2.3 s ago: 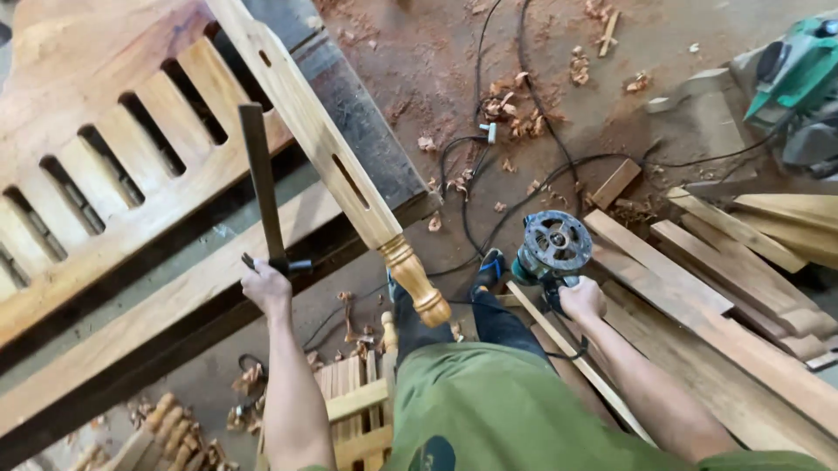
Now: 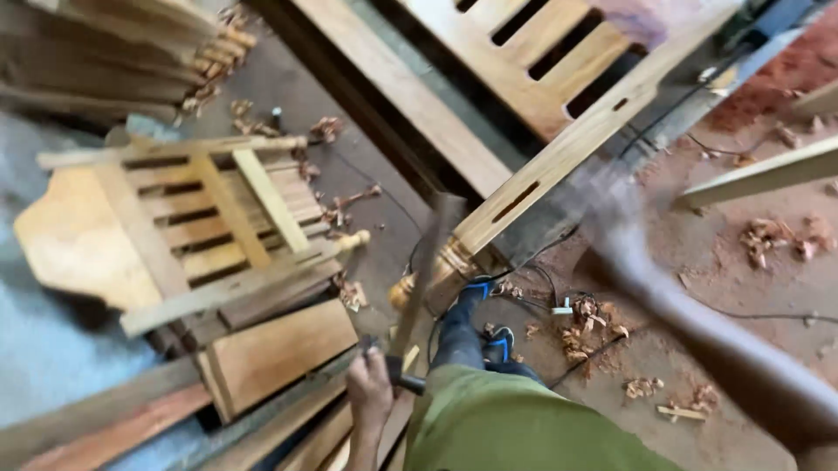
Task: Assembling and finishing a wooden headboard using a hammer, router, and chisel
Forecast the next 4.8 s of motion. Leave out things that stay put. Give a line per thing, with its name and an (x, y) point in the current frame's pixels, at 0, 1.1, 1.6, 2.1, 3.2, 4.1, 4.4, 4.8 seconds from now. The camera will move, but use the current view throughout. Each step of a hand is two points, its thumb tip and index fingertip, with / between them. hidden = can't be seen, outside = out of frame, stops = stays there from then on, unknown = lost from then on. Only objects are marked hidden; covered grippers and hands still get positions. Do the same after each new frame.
claw hammer: (419, 294) (361, 130) (404, 181) (378, 150) stops
black power cord with plug: (373, 183) (373, 183) (373, 183) (373, 183) (431, 322) (510, 390) (521, 265) (741, 277)
left hand: (374, 348)/(384, 363) (331, 246)/(337, 253) (304, 299)/(311, 304) (316, 276)/(328, 291) (203, 235)/(200, 245) (199, 373)/(219, 377) (528, 373)/(541, 377) (699, 378)/(705, 346)
right hand: (623, 233)/(618, 197) (389, 167)/(409, 171) (411, 271)/(421, 269) (377, 261)/(389, 265) (593, 410)/(591, 393) (750, 376)/(731, 351) (645, 335)/(616, 338) outside

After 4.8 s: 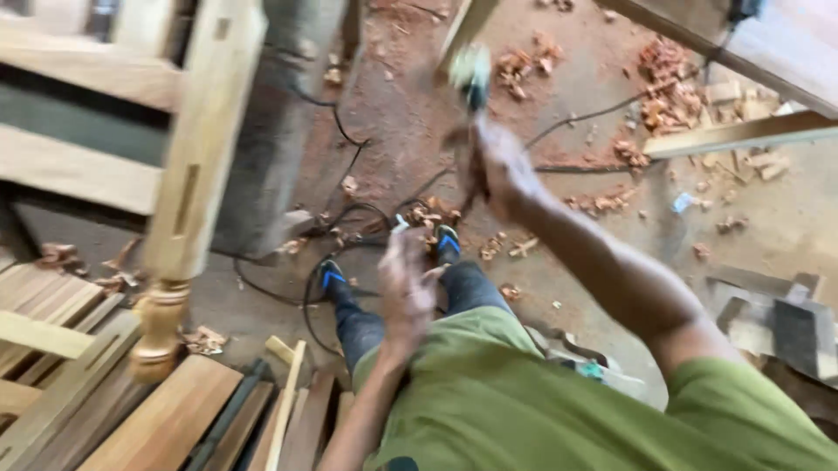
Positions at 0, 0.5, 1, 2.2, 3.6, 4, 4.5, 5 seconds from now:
black power cord with plug: (474, 131) (466, 122) (454, 149) (421, 181) (444, 176) (439, 171) (429, 168) (409, 165)
white extension socket: (399, 225) (399, 225) (399, 225) (386, 212) stops
left hand: (434, 270)/(423, 241) (444, 361)/(439, 369) (384, 248)/(388, 253) (383, 216)/(384, 214) (389, 213)/(391, 213) (390, 213)/(391, 213) (390, 214)/(391, 213) (382, 212)/(389, 210)
right hand: (477, 118)/(466, 145) (473, 128)/(471, 122) (421, 166)/(422, 163) (398, 208)/(395, 206) (407, 200)/(409, 201) (407, 199)/(404, 199) (404, 202)/(400, 202) (398, 212)/(396, 210)

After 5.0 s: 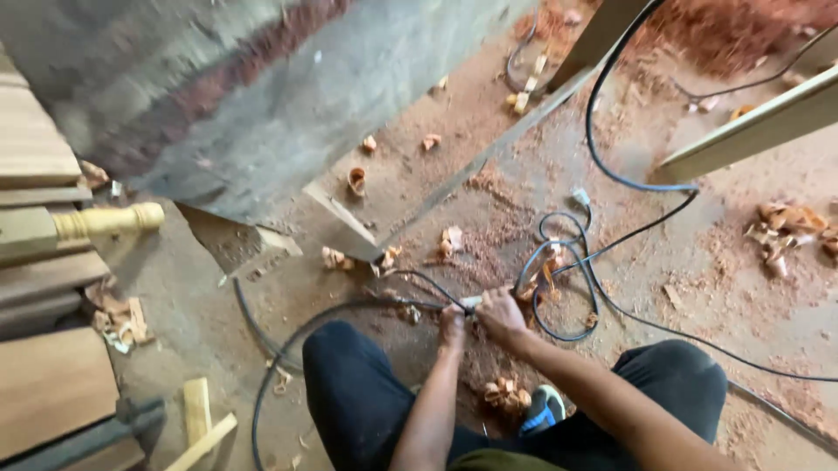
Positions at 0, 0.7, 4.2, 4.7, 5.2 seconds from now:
black power cord with plug: (530, 262) (540, 230) outside stops
white extension socket: (470, 305) (474, 298) (479, 288) stops
left hand: (464, 298)/(474, 303) (440, 352)/(430, 331) unknown
right hand: (487, 314)/(485, 308) (492, 303)/(484, 288) unknown

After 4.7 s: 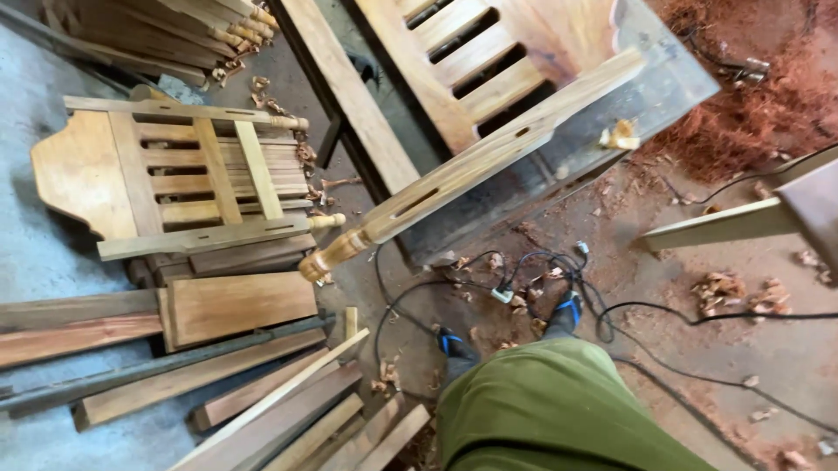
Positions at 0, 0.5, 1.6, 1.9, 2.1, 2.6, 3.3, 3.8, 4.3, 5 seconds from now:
claw hammer: (331, 133) (331, 133) (323, 129) (275, 148) (293, 188) (407, 346) (508, 459) (567, 405) (761, 80) outside

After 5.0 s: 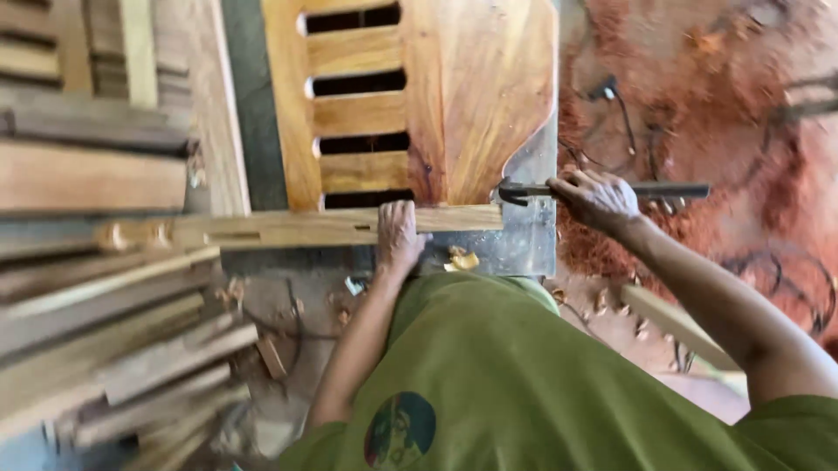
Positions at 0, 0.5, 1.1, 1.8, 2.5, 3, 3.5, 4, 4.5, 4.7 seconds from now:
claw hammer: (596, 191) (600, 188) (606, 176) (616, 176) (610, 193) (601, 202) (581, 231) (373, 210) (360, 205) (359, 204)
curved wooden headboard top panel: (495, 85) (495, 85) (495, 85) (495, 85) (495, 85) (495, 85) (495, 85) (495, 85) (492, 44) (493, 46)
left hand: (426, 239)/(412, 206) (426, 235)/(422, 211) (429, 233)/(420, 205) (438, 243)/(420, 207) (438, 245)/(418, 203) (437, 248)/(418, 204) (454, 244)/(412, 215) (366, 178)/(368, 191) (385, 175)/(384, 175) (477, 190)/(454, 174)
right hand: (563, 199)/(551, 191) (567, 199)/(564, 195) (572, 190)/(562, 182) (581, 195)/(570, 186) (569, 203)/(565, 196) (566, 214)/(558, 203) (558, 230)/(555, 218) (513, 149)/(517, 147) (532, 119)/(535, 133) (526, 131)/(531, 143)

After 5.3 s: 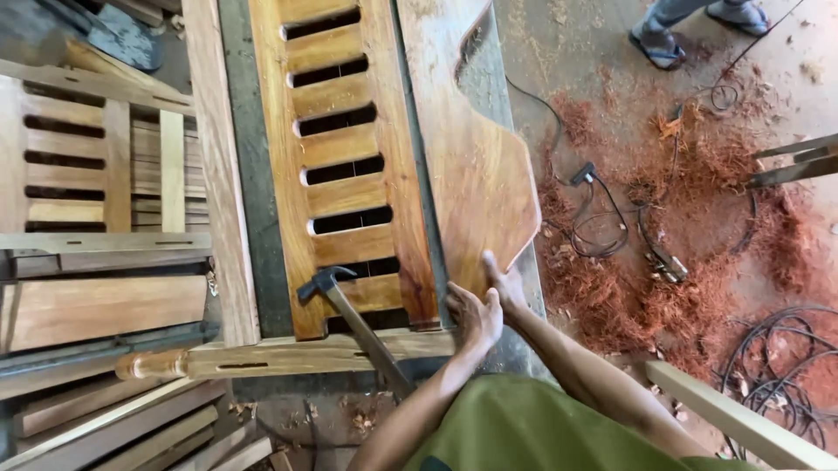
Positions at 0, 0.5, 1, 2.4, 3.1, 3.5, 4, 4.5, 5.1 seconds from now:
claw hammer: (359, 327) (359, 327) (359, 327) (367, 329) (529, 321) (483, 362) (430, 440) (392, 415) (401, 416)
curved wooden headboard top panel: (478, 164) (464, 164) (516, 214) (472, 253) stops
mortised wooden post with turned end: (304, 355) (304, 355) (304, 355) (304, 363) (304, 355) (312, 360) (321, 346) (315, 351) (302, 351)
left hand: (494, 293)/(448, 286) (450, 281)/(430, 292) (497, 291)/(485, 283) (404, 363)/(392, 352) (304, 345)/(275, 332) (305, 347)/(276, 332) (317, 375)/(274, 328) (297, 374)/(268, 312) (322, 334)/(318, 297)
right hand: (488, 253)/(491, 269) (482, 264)/(477, 282) (543, 296)/(536, 314) (353, 345)/(349, 320) (514, 289)/(518, 308) (465, 324)/(463, 328) (438, 403)/(426, 415) (408, 388)/(397, 391) (421, 390)/(409, 393)

